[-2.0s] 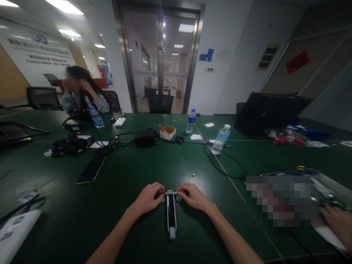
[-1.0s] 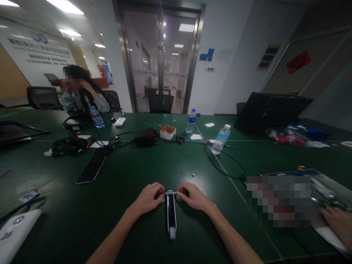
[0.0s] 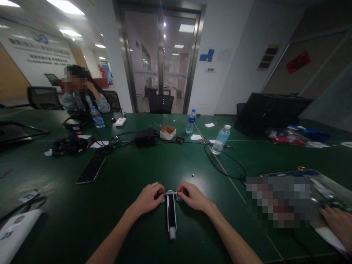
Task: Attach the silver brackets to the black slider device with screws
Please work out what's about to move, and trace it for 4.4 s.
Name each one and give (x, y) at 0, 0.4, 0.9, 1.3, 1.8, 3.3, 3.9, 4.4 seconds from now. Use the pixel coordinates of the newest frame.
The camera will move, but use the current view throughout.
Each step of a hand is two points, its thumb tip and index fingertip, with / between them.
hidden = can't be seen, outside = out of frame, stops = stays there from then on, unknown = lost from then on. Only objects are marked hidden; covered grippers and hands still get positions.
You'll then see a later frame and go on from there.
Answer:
small silver nut: (193, 175) (193, 175) (193, 175) (193, 175) (193, 175) (193, 175) (192, 177) (188, 183)
right hand: (179, 193)/(179, 194) (179, 194)/(179, 196) (179, 193)/(179, 196) (180, 195)/(178, 194) (180, 195)/(178, 193) (182, 188)/(181, 188) (195, 178)/(189, 177) (190, 182)/(188, 185)

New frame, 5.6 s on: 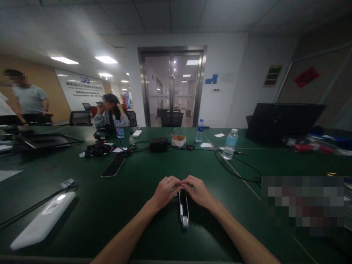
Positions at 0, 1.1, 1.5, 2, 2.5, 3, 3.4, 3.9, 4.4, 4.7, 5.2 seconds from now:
silver metal bracket: hidden (175, 193) (175, 193) (174, 193) (174, 192) (174, 192) (174, 192) (174, 192) (177, 187) (178, 185) (206, 155)
left hand: (180, 186)/(181, 186) (174, 190)/(174, 190) (175, 190)/(175, 189) (175, 189)/(176, 188) (175, 187)/(175, 188) (176, 182)/(174, 188) (175, 181)/(174, 188) (176, 181)/(174, 188) (174, 187)/(174, 190) (171, 183)/(172, 185) (173, 187)/(174, 188)
right hand: (182, 185)/(180, 187) (193, 191)/(191, 191) (194, 190)/(192, 191) (194, 190)/(192, 191) (194, 190)/(192, 190) (194, 190)/(192, 190) (194, 190)/(191, 190) (193, 189)/(191, 190) (178, 193)/(178, 183) (188, 192)/(180, 181) (209, 158)/(208, 156)

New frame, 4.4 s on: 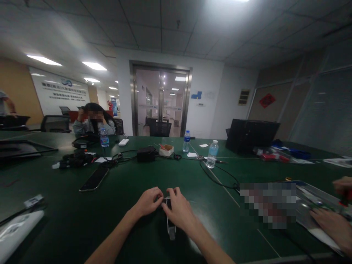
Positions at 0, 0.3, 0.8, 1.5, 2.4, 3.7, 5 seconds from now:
black and silver slider device: (171, 218) (172, 211) hidden hidden hidden hidden (197, 167)
silver metal bracket: (165, 198) (166, 195) (193, 165) (193, 162) (194, 161) (194, 162) (191, 162)
right hand: (166, 203)/(167, 193) (175, 202)/(168, 192) (196, 168)/(194, 166) (197, 163)/(195, 161) (197, 162)/(196, 159) (196, 163)/(195, 160) (193, 163)/(199, 160)

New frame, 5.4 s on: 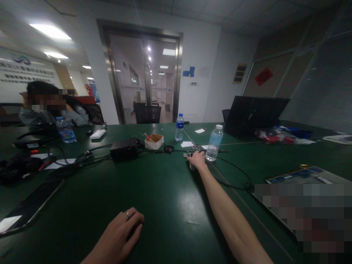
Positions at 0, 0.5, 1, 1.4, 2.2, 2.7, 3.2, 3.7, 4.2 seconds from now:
silver metal bracket: (185, 155) (181, 156) (174, 158) stops
right hand: (188, 157)/(197, 153) (183, 157)/(190, 152) (183, 157)/(191, 155) (184, 156)/(193, 153) (186, 157)/(195, 155) (185, 157)/(194, 155) (184, 157)/(194, 155) (185, 161)/(189, 160) (185, 161)/(190, 160)

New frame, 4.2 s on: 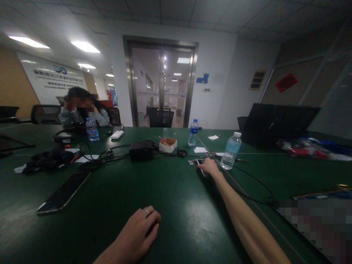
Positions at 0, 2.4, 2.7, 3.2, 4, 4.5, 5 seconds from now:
black and silver slider device: (202, 168) (204, 164) (205, 163) (200, 162) (171, 236) (166, 246) (165, 243)
left hand: (155, 226)/(160, 226) (155, 226)/(159, 226) (154, 226)/(159, 226) (155, 226)/(160, 226) (152, 217)/(157, 213) (152, 220)/(164, 217) (153, 220)/(164, 217)
right hand: (198, 166)/(203, 165) (203, 158)/(200, 161) (203, 159)/(200, 161) (198, 159)/(197, 163) (162, 232)/(173, 235) (182, 170)/(192, 162) (191, 160)/(204, 157)

